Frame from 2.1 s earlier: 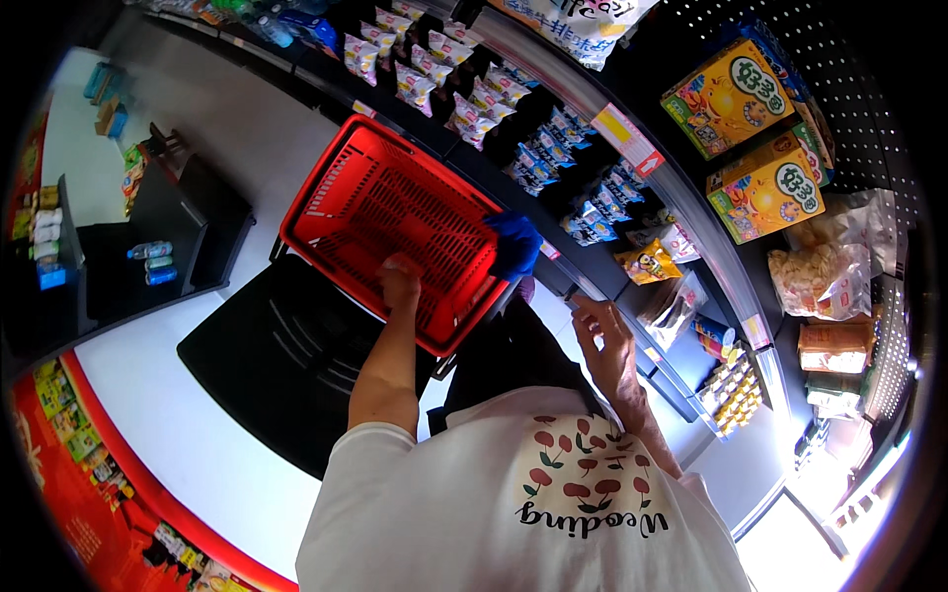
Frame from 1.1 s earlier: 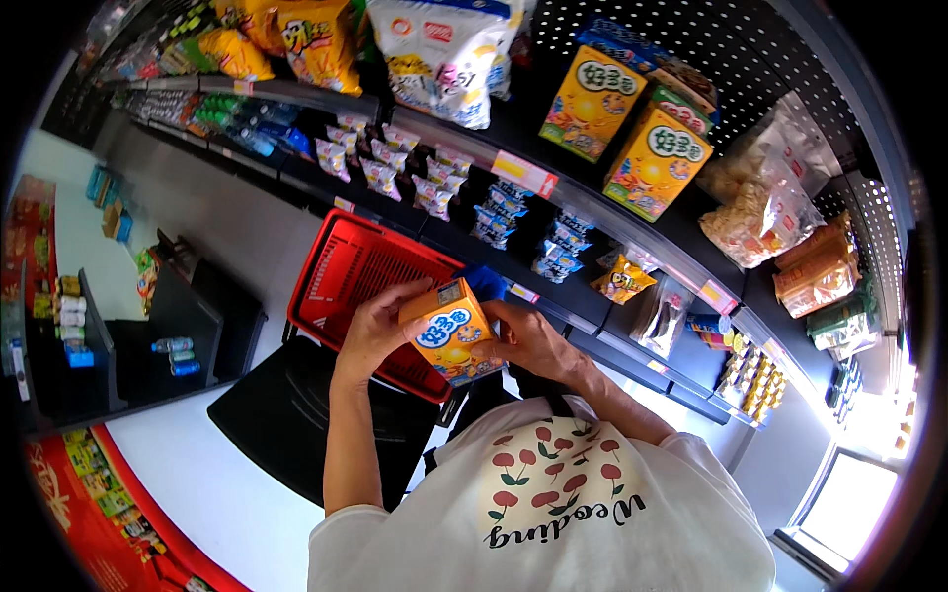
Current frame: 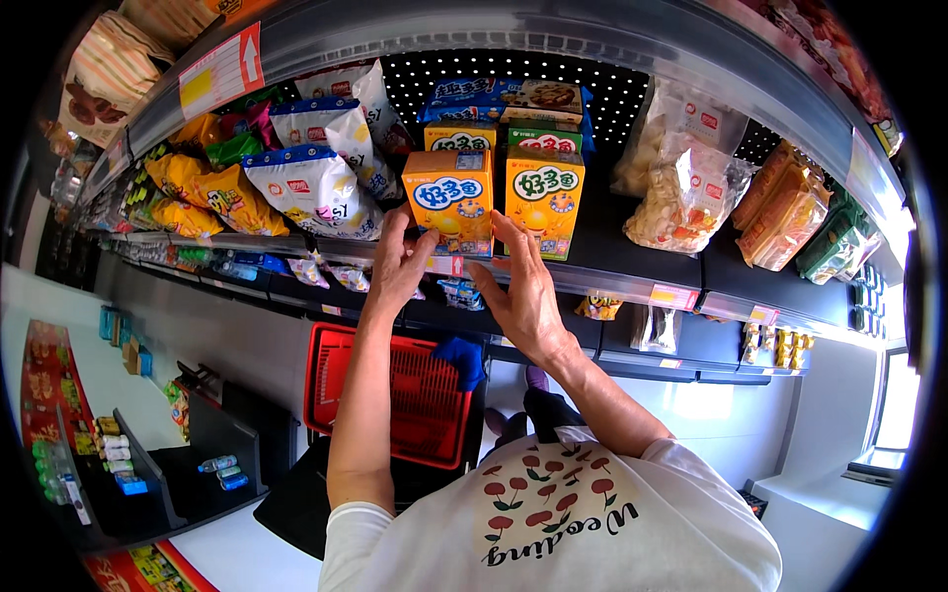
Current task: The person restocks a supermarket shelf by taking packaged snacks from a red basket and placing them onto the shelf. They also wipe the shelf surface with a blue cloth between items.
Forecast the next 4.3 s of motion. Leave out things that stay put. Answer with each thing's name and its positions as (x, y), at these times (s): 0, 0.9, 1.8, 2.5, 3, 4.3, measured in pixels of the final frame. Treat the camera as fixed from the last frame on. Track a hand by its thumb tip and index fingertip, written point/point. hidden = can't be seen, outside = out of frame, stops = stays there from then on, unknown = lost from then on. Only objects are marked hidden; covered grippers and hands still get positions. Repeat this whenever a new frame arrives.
black wheeled chair: (304, 506) (304, 506) (304, 506) (304, 506) (304, 506) (329, 522)
left hand: (433, 231)/(425, 203) (441, 243)/(425, 209) (466, 243)/(444, 192) (469, 239)/(446, 180) (463, 240)/(436, 184) (282, 524)/(261, 522)
right hand: (476, 268)/(497, 215) (479, 278)/(497, 228) (475, 147)/(476, 129) (477, 150)/(477, 134) (480, 152)/(478, 131) (511, 388)/(511, 378)

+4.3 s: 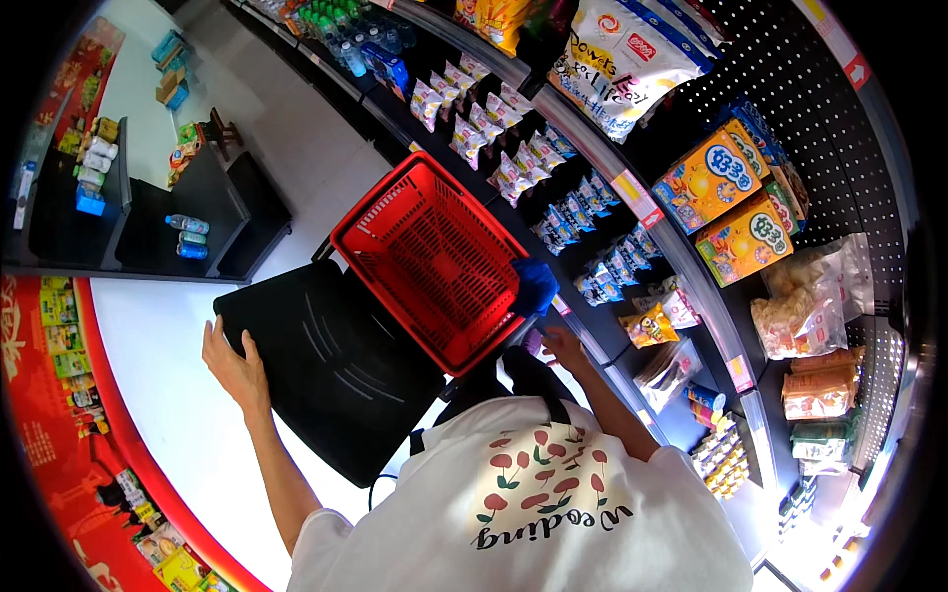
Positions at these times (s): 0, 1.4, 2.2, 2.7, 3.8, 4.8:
red shopping basket: (437, 263) (422, 253) (412, 238) (412, 236) (361, 190) (370, 191)
black wheeled chair: (333, 370) (309, 346) (281, 331) (281, 329) (249, 270) (254, 249)
blue cloth: (535, 286) (520, 275) (511, 253) (509, 249) (456, 207) (468, 220)
left hand: (242, 333)/(218, 319) (226, 323)/(219, 325) (222, 294)/(216, 299) (224, 297)/(215, 294) (190, 258)/(185, 253) (198, 247)/(191, 244)
right hand: (540, 339)/(542, 331) (521, 300)/(502, 312) (512, 273)/(481, 275) (508, 269)/(477, 268) (460, 226)/(436, 234) (458, 253)/(455, 264)

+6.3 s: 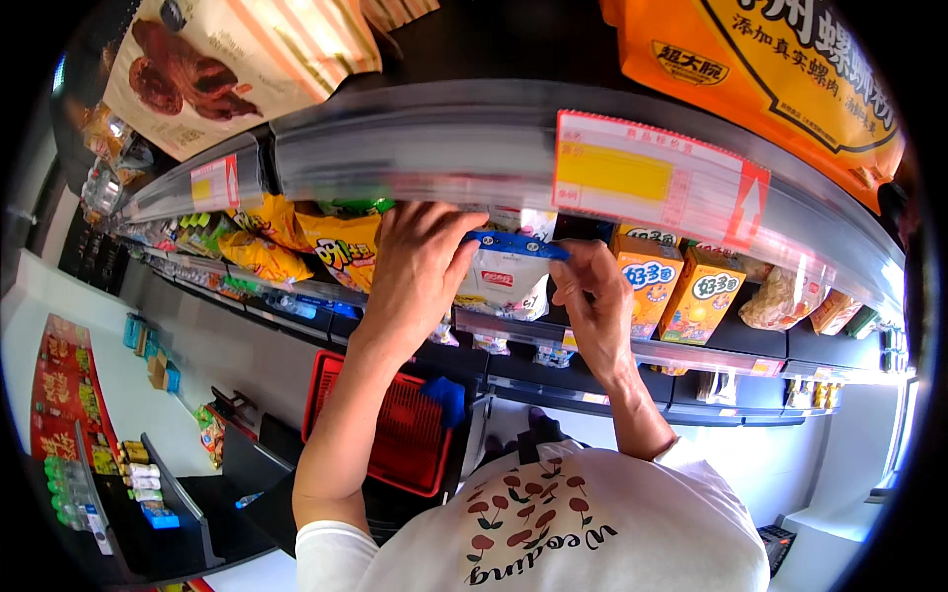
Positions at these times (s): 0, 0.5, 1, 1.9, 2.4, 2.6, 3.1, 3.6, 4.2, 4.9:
white snack bag with blue top: (507, 277) (420, 356) (380, 428) (412, 448) (399, 455) stops
white snack bag with blue top: (521, 222) (521, 222) (521, 222) (521, 222) (521, 222) (521, 222) (503, 245) (379, 400) (397, 417) (411, 426)
left hand: (471, 249)/(480, 221) (368, 341)/(365, 335) (369, 431)/(364, 430) (411, 452)/(412, 458) (401, 344)/(403, 338) (453, 241)/(451, 213) (473, 209)/(474, 196) (340, 386)/(331, 388) (390, 419)/(391, 421) (400, 423)/(407, 430)
right hand: (555, 271)/(563, 252) (489, 334)/(489, 316) (466, 416)/(459, 399) (502, 416)/(499, 404) (551, 272)/(567, 228) (567, 211)/(588, 170) (552, 223)/(557, 213) (467, 366)/(460, 349) (492, 420)/(490, 410) (515, 294)/(517, 267)

